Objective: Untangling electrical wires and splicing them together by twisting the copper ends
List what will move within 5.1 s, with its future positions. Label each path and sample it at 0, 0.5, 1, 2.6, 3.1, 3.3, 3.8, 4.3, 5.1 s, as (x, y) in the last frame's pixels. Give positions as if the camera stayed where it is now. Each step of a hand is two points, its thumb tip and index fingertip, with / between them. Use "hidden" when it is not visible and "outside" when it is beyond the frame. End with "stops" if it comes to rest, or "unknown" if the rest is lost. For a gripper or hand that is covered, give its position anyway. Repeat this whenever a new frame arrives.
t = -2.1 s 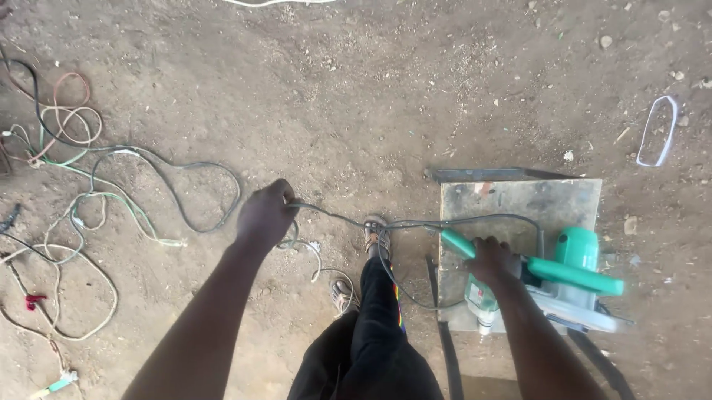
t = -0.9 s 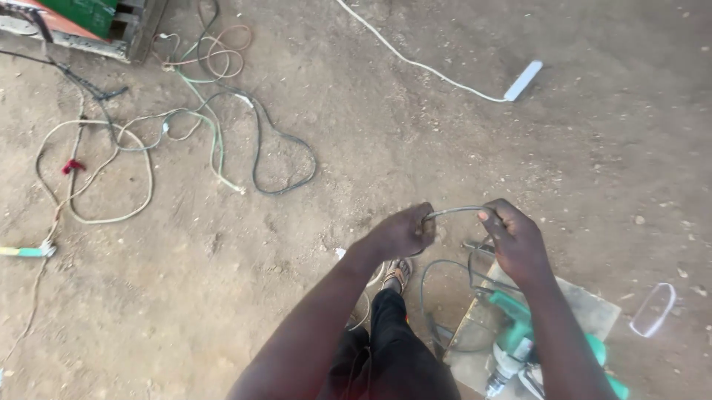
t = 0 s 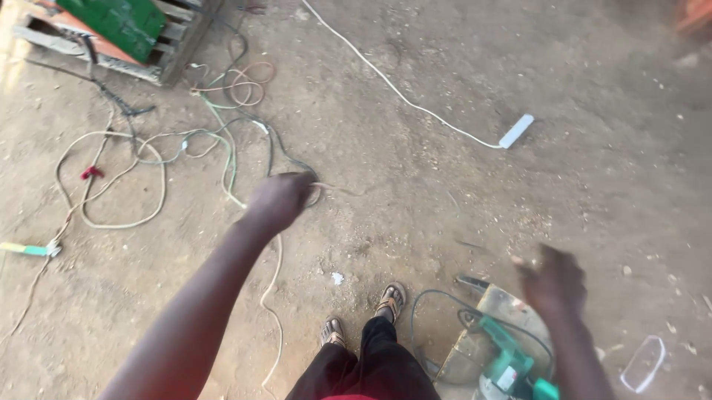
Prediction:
long spliced grey and beige power cord: (339, 190) (311, 162) (201, 147) (274, 45) outside (374, 22) outside outside outside
left hand: (313, 184)/(308, 196) (236, 193)/(234, 180) (45, 197)/(57, 193) (236, 93)/(217, 91) outside outside outside outside outside
right hand: (516, 256)/(540, 249) (410, 148)/(408, 141) (415, 116)/(411, 73) unknown

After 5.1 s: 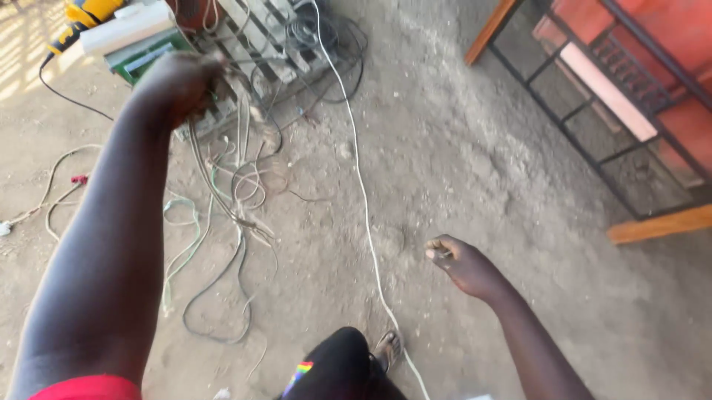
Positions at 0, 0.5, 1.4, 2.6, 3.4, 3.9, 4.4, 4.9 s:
long spliced grey and beige power cord: (234, 161) (303, 26) outside outside (340, 31) (370, 64) (329, 10) outside
left hand: (225, 61)/(222, 87) outside outside (259, 19)/(244, 24) (330, 26)/(333, 37) (309, 7)/(305, 12) outside (318, 9)/(322, 13)
right hand: (427, 253)/(426, 249) (361, 74)/(381, 50) outside outside (344, 23)/(347, 21) (360, 36)/(361, 40) (337, 21)/(340, 23) outside

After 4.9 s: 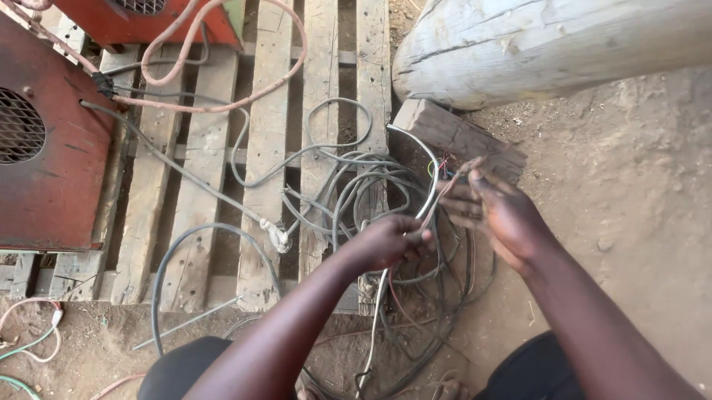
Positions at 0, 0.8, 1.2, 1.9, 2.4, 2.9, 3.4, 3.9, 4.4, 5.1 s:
long spliced grey and beige power cord: (439, 203) (437, 203) (439, 185) (454, 176) (456, 173) (468, 175) (464, 163) (457, 168) (456, 161) (458, 160)
left hand: (426, 234)/(429, 247) (431, 176)/(433, 169) (427, 164)/(422, 172) (426, 159)/(431, 158) (432, 159)/(430, 171) (446, 167)/(441, 178) (450, 154)/(445, 166) (448, 162)/(446, 167) (448, 152)/(452, 156) (444, 162)/(453, 159)
right hand: (471, 175)/(457, 174) (447, 216)/(429, 214) (449, 187)/(436, 192) (459, 178)/(447, 186) (470, 173)/(455, 181) (480, 178)/(474, 175) (464, 167)/(465, 162) (462, 177)/(464, 175) (461, 172)/(467, 169) (464, 165)/(467, 166)

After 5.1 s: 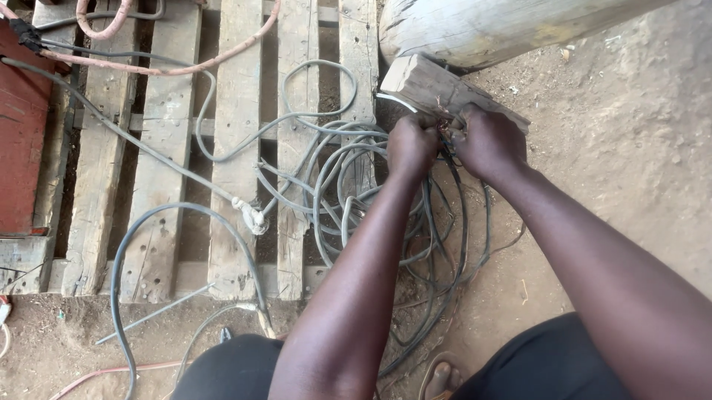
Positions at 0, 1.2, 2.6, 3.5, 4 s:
long spliced grey and beige power cord: (448, 126) (448, 127) (453, 132) (456, 163) (455, 183)
left hand: (432, 128)/(442, 125) (440, 126)/(437, 126) (452, 130)/(446, 139) (455, 144)/(455, 143) (455, 147)/(448, 152)
right hand: (454, 130)/(458, 132) (454, 131)/(456, 130) (463, 123)/(460, 126) (457, 150)/(448, 160) (463, 177)/(455, 174)

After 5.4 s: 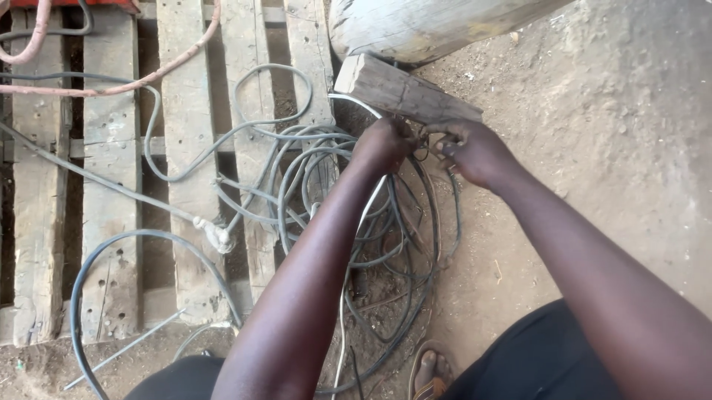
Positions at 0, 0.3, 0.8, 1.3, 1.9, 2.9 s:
right hand: (441, 146)/(435, 129) (434, 140)/(427, 124) (436, 132)/(434, 132) (429, 131)/(428, 124) (440, 148)/(435, 141) (431, 141)/(420, 121)

